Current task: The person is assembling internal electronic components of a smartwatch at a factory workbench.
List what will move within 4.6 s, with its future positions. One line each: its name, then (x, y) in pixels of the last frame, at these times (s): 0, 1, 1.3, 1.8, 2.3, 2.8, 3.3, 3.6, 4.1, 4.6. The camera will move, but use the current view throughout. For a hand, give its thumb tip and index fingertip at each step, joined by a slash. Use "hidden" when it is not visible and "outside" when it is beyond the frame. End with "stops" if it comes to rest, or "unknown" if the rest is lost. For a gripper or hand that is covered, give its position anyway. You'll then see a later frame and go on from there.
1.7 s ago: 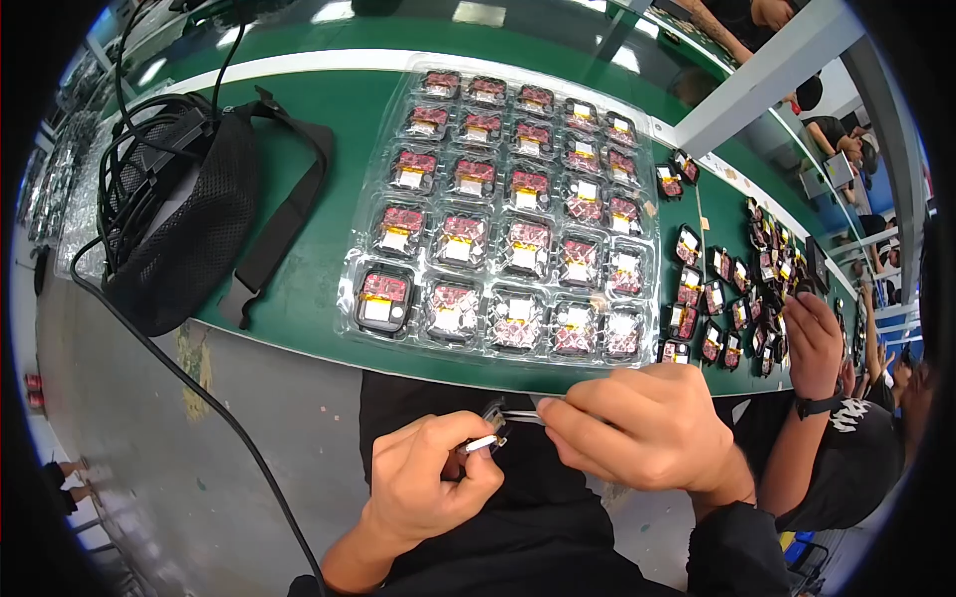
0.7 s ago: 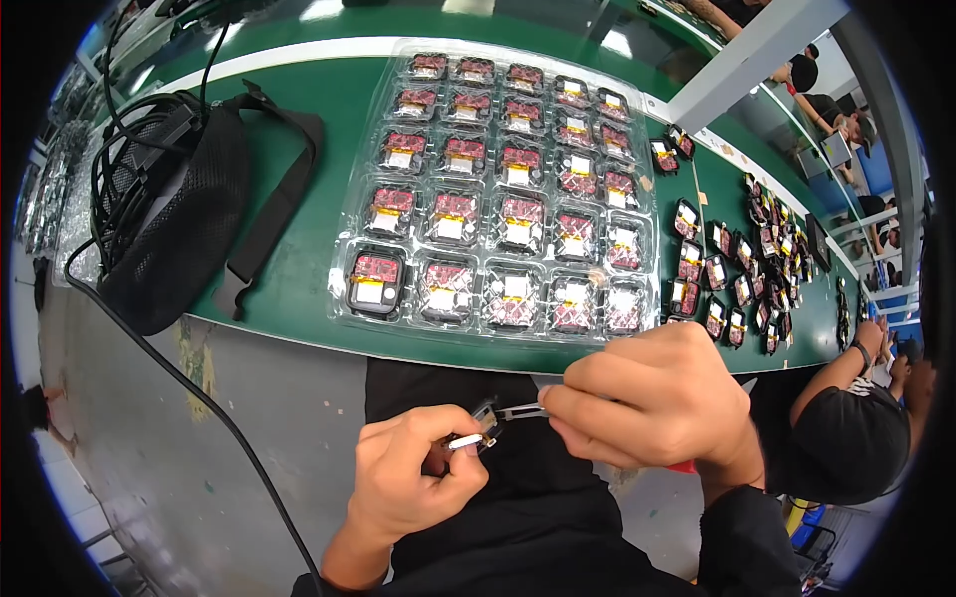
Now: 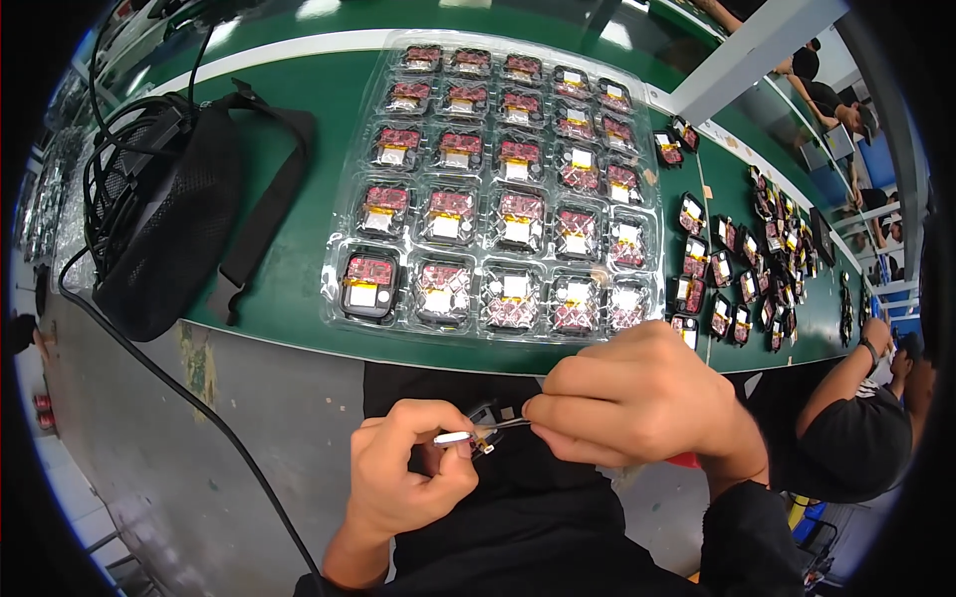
metal tweezers: (512, 424) (568, 442) (566, 424) (573, 445) (555, 420) (549, 421) (578, 421) (574, 437) (564, 445) hidden
black smartwatch case with red board and battery: (478, 428) (502, 449) (501, 441) (486, 436) (487, 431) (495, 428) (508, 433) (526, 443) (487, 429) hidden
left hand: (463, 435)/(458, 419) (487, 466)/(504, 392) (484, 461)/(493, 380) (471, 448)/(462, 377) (477, 442)/(462, 380) (479, 439)/(480, 387) (490, 447)/(496, 403) (502, 459)/(526, 420) (506, 447)/(511, 424) (500, 448)/(495, 420)
right hand: (550, 419)/(547, 407) (524, 471)/(516, 410) (520, 438)/(518, 412) (521, 456)/(514, 439) (516, 428)/(520, 410) (517, 430)/(517, 411) (516, 434)/(523, 405) (531, 445)/(533, 422) (543, 445)/(545, 421) (545, 454)/(543, 436)

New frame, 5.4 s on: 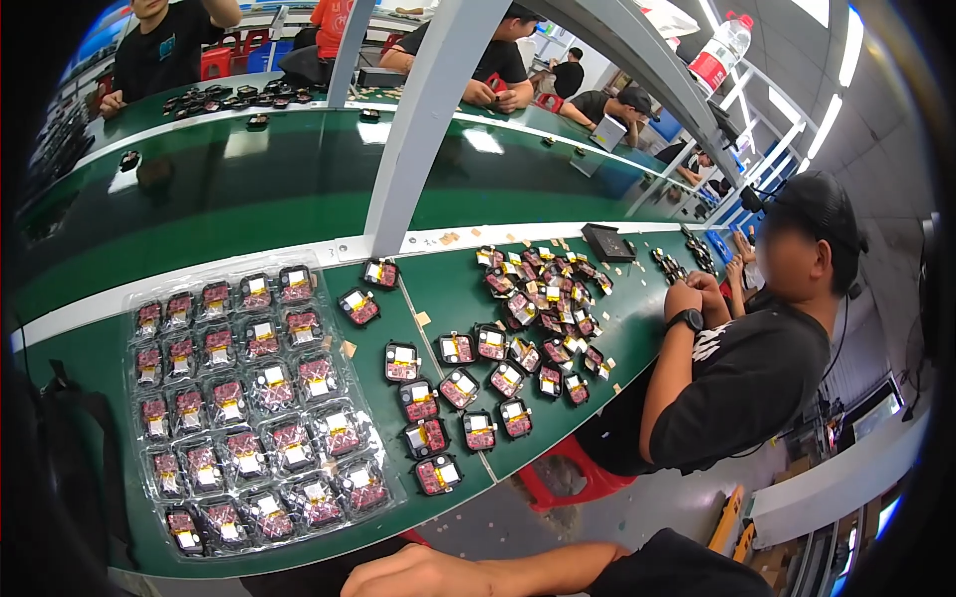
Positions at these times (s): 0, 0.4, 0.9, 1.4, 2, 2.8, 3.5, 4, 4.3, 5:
metal tweezers: hidden hidden hidden hidden (466, 375) hidden hidden hidden hidden (399, 575)
black smartwatch case with red board and battery: hidden hidden hidden hidden (417, 382) (384, 385) stops
black smartwatch case with red board and battery: hidden hidden hidden hidden hidden (506, 285) (475, 359) (424, 449) (393, 500) (335, 592)
left hand: outside outside outside outside outside outside/(218, 584) outside/(245, 596) outside outside outside
right hand: outside outside outside (386, 590)/(378, 573) (434, 376)/(445, 349) (501, 301)/(517, 285) (476, 375)/(480, 347) outside outside outside/(351, 558)

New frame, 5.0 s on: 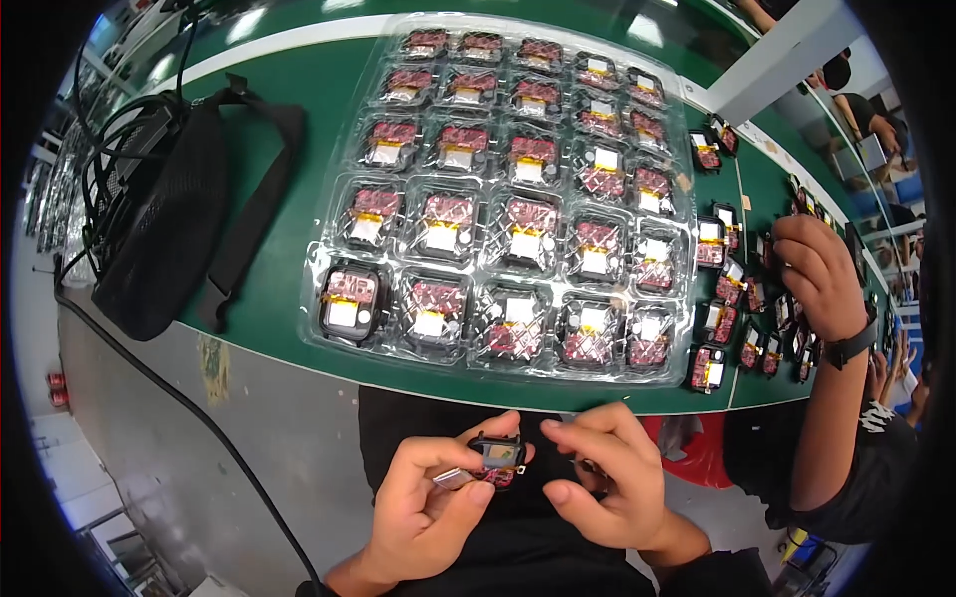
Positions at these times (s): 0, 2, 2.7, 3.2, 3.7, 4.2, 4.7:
metal tweezers: (589, 467) (500, 479) (503, 470) (499, 462) (509, 463) (520, 467) (527, 473)
black smartwatch case with red board and battery: (497, 457) (475, 467) (469, 461) (462, 463) (477, 466) (478, 468) (492, 468)
left hand: (491, 489)/(464, 456) (469, 479)/(481, 438) (468, 475)/(478, 427) (457, 467)/(468, 429) (474, 475)/(484, 431) (477, 481)/(487, 436) (485, 479)/(502, 440)
right hand: (543, 489)/(550, 423) (557, 484)/(533, 458) (558, 472)/(535, 455) (552, 472)/(547, 461) (548, 461)/(554, 452) (556, 472)/(556, 459) (562, 478)/(577, 472)

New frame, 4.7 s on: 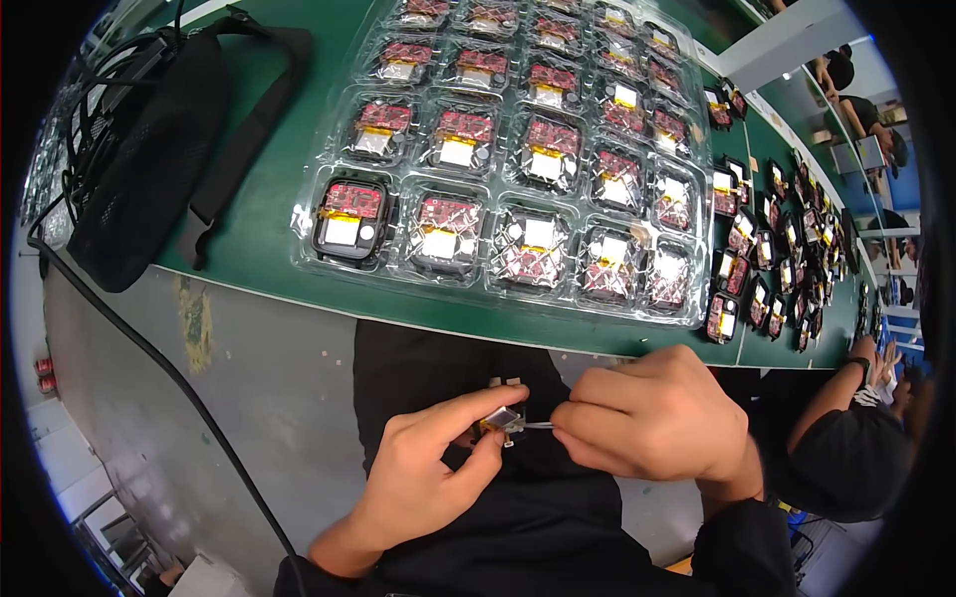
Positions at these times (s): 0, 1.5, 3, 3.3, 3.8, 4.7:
metal tweezers: (541, 425) (553, 406) (533, 395) (534, 458) (789, 242) hidden
black smartwatch case with red board and battery: (502, 421) (490, 402) (484, 406) (532, 451) (758, 229) (752, 165)
left hand: (493, 433)/(514, 389) (477, 410)/(487, 374) (476, 425)/(481, 381) (502, 465)/(525, 436) (527, 464)/(515, 391) (537, 462)/(549, 414)
right hand: (577, 432)/(595, 424) (519, 412)/(515, 385) (493, 403)/(501, 380) (529, 454)/(528, 419) (765, 236)/(786, 227) (790, 286)/(803, 278)

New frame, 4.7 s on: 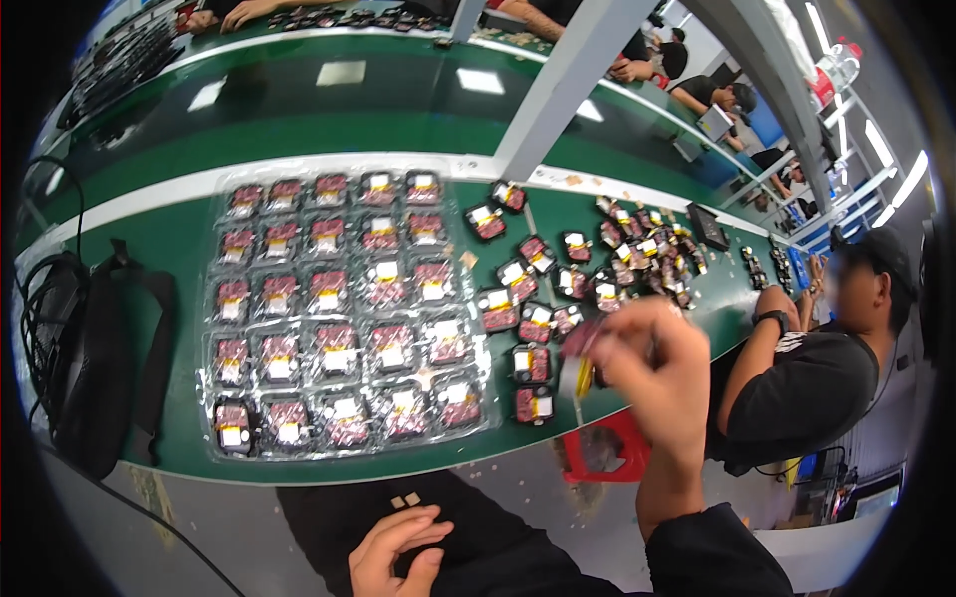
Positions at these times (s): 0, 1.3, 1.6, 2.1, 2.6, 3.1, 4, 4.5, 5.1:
metal tweezers: hidden (434, 514) (434, 516) (410, 524) (400, 518) (397, 513) (397, 508) (398, 510) (413, 529)
black smartwatch case with red board and battery: (586, 343) (396, 531) (396, 531) (375, 519) (374, 524) (376, 519) (374, 517) (374, 520) (388, 526)
left hand: (439, 549)/(428, 513) (393, 538)/(384, 503) (393, 538)/(383, 504) (379, 533)/(350, 503) (373, 535)/(355, 507) (374, 530)/(353, 503) (375, 529)/(354, 500) (374, 530)/(353, 503) (386, 535)/(372, 507)
right hand: (592, 346)/(605, 331) (406, 531)/(391, 509) (406, 531)/(390, 505) (437, 533)/(425, 512) (427, 523)/(420, 510) (430, 512)/(419, 503) (429, 502)/(420, 498) (431, 506)/(424, 500) (440, 523)/(452, 515)

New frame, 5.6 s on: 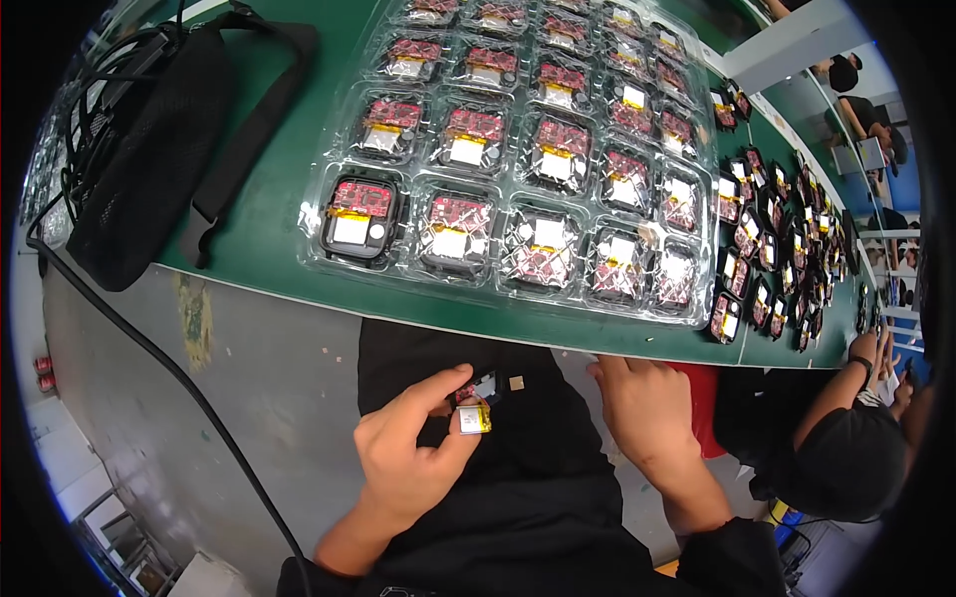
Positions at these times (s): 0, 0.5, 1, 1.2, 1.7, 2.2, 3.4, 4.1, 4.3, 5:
metal tweezers: (539, 397) (549, 372) (501, 424) (505, 407) (530, 396) (531, 398) (551, 453) hidden hidden hidden
black smartwatch case with red board and battery: (476, 394) (471, 391) (474, 391) (462, 387) (460, 381) (458, 392) (518, 436) (772, 244) (761, 229) (748, 217)
left hand: (470, 407)/(459, 368) (470, 399)/(457, 366) (469, 394)/(462, 367) (462, 393)/(451, 366) (459, 387)/(445, 359) (461, 395)/(437, 377) (514, 461)/(511, 417) (524, 425)/(530, 398) (524, 417)/(529, 393) (542, 423)/(550, 400)
right hand: (600, 376)/(604, 350) (538, 382)/(540, 353) (492, 431)/(493, 402) (499, 417)/(498, 390) (505, 395)/(492, 371) (506, 395)/(488, 375) (549, 443)/(545, 417) (780, 253)/(805, 255) (762, 252)/(790, 240) (804, 226)/(818, 231)

